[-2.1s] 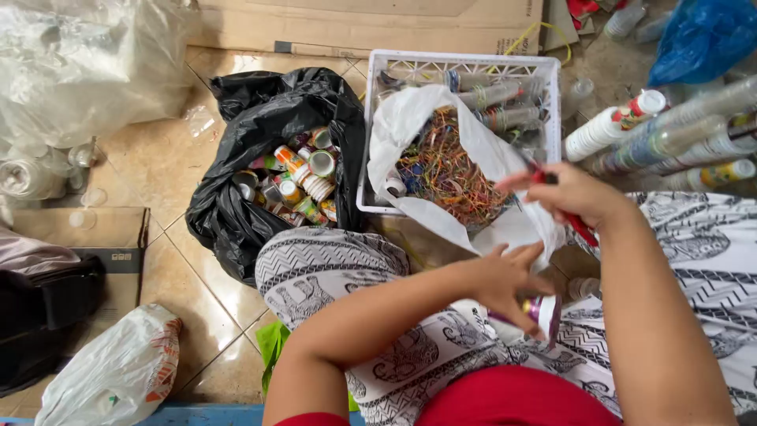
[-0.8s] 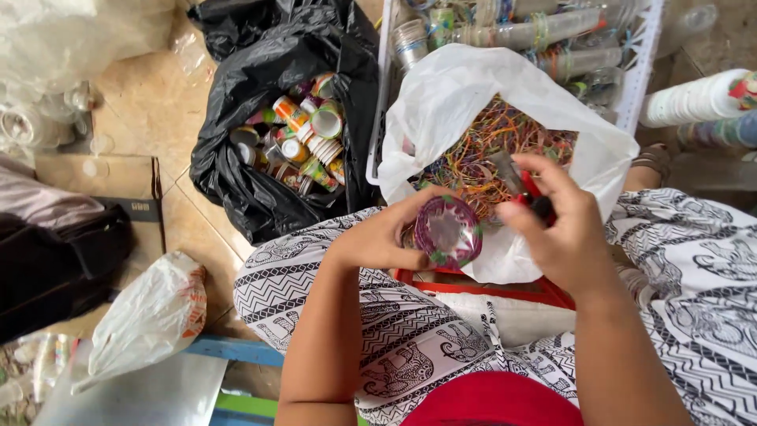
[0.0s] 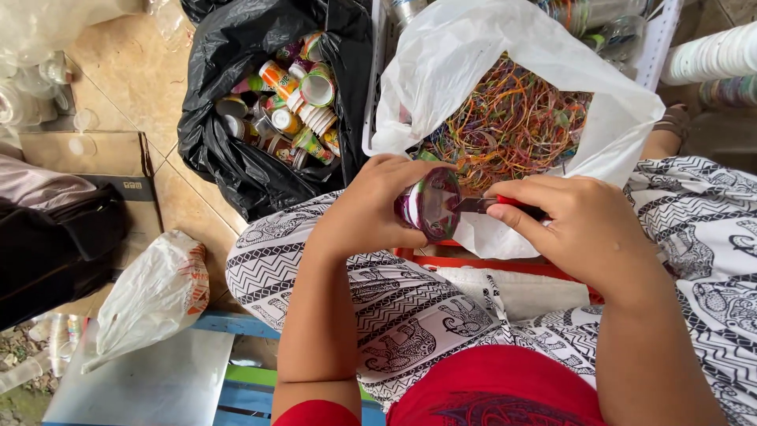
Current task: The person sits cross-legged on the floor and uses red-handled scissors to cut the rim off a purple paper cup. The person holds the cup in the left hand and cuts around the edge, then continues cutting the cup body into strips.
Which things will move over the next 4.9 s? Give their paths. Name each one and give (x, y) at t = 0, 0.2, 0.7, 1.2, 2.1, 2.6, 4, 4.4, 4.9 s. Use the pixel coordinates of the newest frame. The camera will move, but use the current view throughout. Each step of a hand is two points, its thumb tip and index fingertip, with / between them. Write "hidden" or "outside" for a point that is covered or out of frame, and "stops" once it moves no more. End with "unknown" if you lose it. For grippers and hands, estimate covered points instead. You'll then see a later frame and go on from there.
purple cup with white rim: (427, 205) (434, 206) (438, 210) (439, 207) (441, 212) (441, 206) (441, 197) (440, 195) (446, 196)
red-handled cutter: (511, 206) (510, 193) (514, 194) (518, 188) (516, 197) (521, 192) (525, 188) (512, 187) (516, 193)
left hand: (425, 246)/(451, 174) (434, 244)/(443, 168) (437, 249)/(450, 178) (440, 243)/(450, 169) (441, 250)/(454, 181) (440, 241)/(453, 176) (444, 232)/(455, 163) (443, 230)/(454, 160) (451, 230)/(460, 158)
right hand: (497, 211)/(497, 190) (493, 200)/(492, 179) (492, 198)/(493, 179) (499, 186)/(502, 172) (492, 193)/(499, 181) (499, 191)/(503, 176) (504, 183)/(511, 170) (490, 183)/(499, 169) (495, 189)/(503, 176)

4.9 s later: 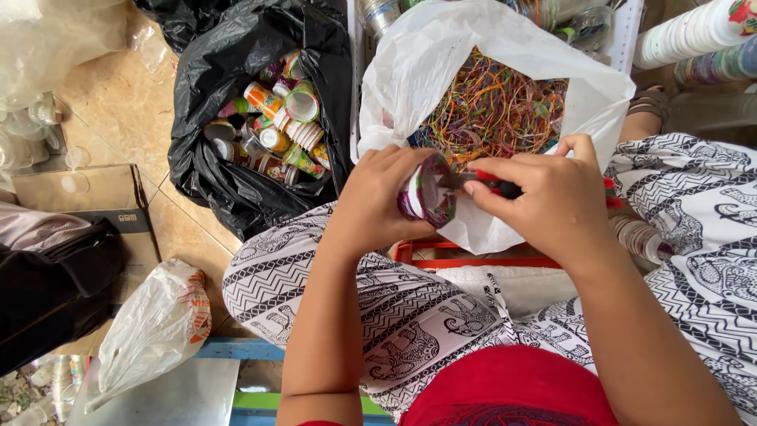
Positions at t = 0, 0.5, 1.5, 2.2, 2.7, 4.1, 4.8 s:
purple cup with white rim: (426, 193) (434, 185) (432, 182) (432, 176) (439, 176) (428, 169) (420, 164)
red-handled cutter: (493, 183) (511, 178) (508, 172) (513, 173) (504, 178) stops
left hand: (435, 225)/(435, 154) (440, 217)/(443, 147) (438, 207)/(438, 138) (441, 198)/(440, 136) (447, 196)/(447, 137) (431, 161)/(421, 125) (424, 149)/(411, 118)
right hand: (473, 182)/(480, 168) (488, 176)/(494, 164) (491, 171)/(496, 154) (496, 170)/(506, 155) (484, 179)/(493, 161) (481, 185)/(492, 164) (476, 191)/(484, 171)

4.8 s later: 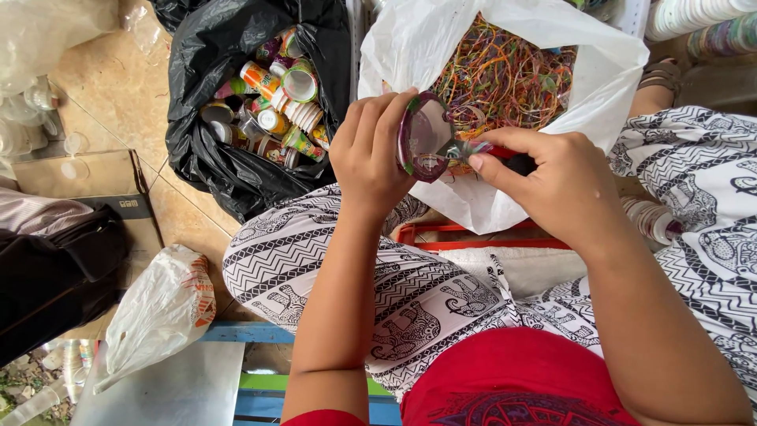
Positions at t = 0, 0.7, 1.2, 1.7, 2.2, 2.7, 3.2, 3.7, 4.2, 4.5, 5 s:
purple cup with white rim: (422, 137) (430, 143) (471, 151) (436, 140) (431, 139) (433, 141) (435, 143) (448, 144) (464, 147) (458, 146) (454, 142)
red-handled cutter: (505, 154) (535, 127) (543, 133) (548, 115) (565, 106) (567, 108) (531, 138) (517, 161) (515, 167) (517, 164) (527, 166)
left hand: (426, 123)/(412, 87) (439, 126)/(415, 96) (465, 147)/(464, 104) (451, 144)/(422, 97) (448, 145)/(419, 99) (452, 148)/(422, 99) (450, 151)/(425, 100) (454, 155)/(434, 101) (462, 134)/(455, 101) (452, 135)/(444, 100) (458, 141)/(446, 97)
right hand: (481, 164)/(488, 145) (495, 145)/(500, 117) (501, 133)/(521, 147) (502, 129)/(535, 88) (524, 110)/(536, 105) (536, 116)/(553, 83) (505, 135)/(517, 127) (488, 165)/(505, 153) (492, 164)/(510, 153) (490, 162)/(505, 152) (500, 165)/(516, 157)

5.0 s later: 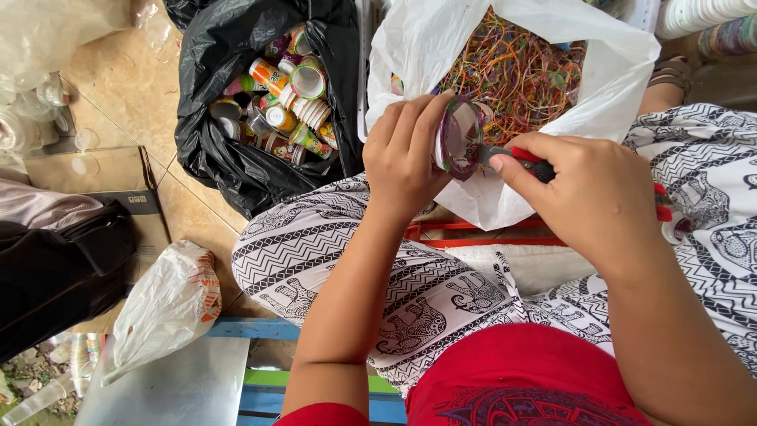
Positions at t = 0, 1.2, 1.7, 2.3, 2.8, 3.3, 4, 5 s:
red-handled cutter: (529, 162) (532, 149) (531, 150) (532, 150) (520, 150) (526, 148) (534, 144) (532, 145)
left hand: (460, 137)/(448, 92) (464, 159)/(451, 104) (442, 148)/(431, 93) (444, 143)/(442, 94) (455, 136)/(441, 96) (461, 122)/(459, 100) (459, 115)/(459, 94) (455, 111)/(438, 89)
right hand: (501, 161)/(517, 153) (505, 149)/(519, 140) (503, 150)/(522, 133) (501, 149)/(523, 139) (492, 149)/(509, 141) (499, 146)/(518, 137) (509, 138)/(521, 131) (503, 141)/(523, 131)

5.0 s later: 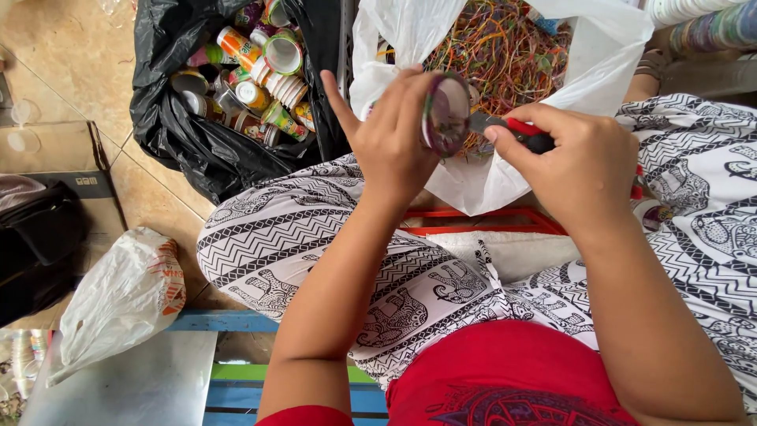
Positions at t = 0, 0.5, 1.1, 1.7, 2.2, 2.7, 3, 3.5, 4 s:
purple cup with white rim: (444, 115) (457, 115) (449, 110) (442, 103) (445, 98) (458, 100) (460, 103) (444, 124) (442, 130)
left hand: (448, 96)/(434, 71) (455, 102)/(442, 74) (453, 97)/(431, 67) (446, 91)/(424, 59) (459, 88)/(424, 56) (474, 108)/(442, 52) (453, 112)/(431, 38) (447, 132)/(428, 95) (440, 131)/(433, 89)

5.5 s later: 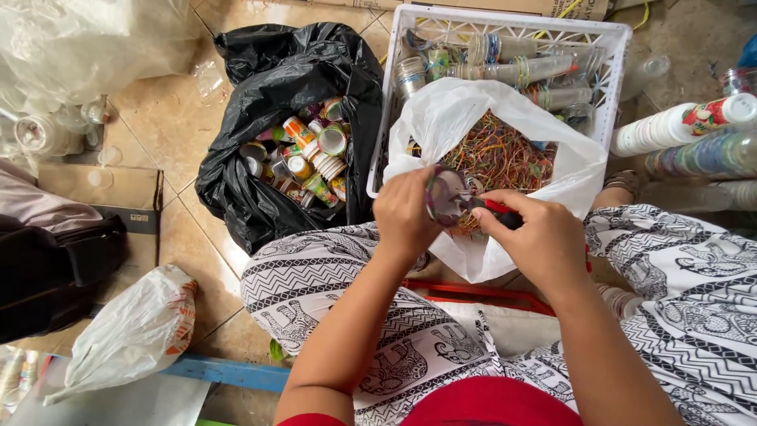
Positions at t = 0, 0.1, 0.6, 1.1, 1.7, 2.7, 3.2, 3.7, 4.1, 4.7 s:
purple cup with white rim: (446, 196) (451, 200) (446, 199) (447, 194) (450, 192) (443, 185) (433, 177) (457, 187) (459, 187) (515, 221)
red-handled cutter: (498, 212) (502, 208) (506, 214) (506, 212) (500, 209) (497, 206) (504, 190) (512, 206) (585, 195) (617, 197)
left hand: (456, 190)/(436, 168) (461, 190)/(444, 169) (457, 190)/(444, 167) (459, 187)/(441, 164) (457, 181)/(442, 163) (453, 175)/(431, 157) (450, 175)/(419, 152) (483, 196)/(444, 163) (469, 206)/(445, 163) (533, 242)/(514, 193)
right hand: (482, 213)/(489, 200) (484, 211)/(491, 196) (489, 218)/(495, 202) (489, 214)/(494, 202) (483, 211)/(490, 198) (480, 207)/(484, 197) (512, 183)/(496, 186) (485, 202)/(486, 199) (558, 175)/(566, 175) (595, 196)/(611, 179)

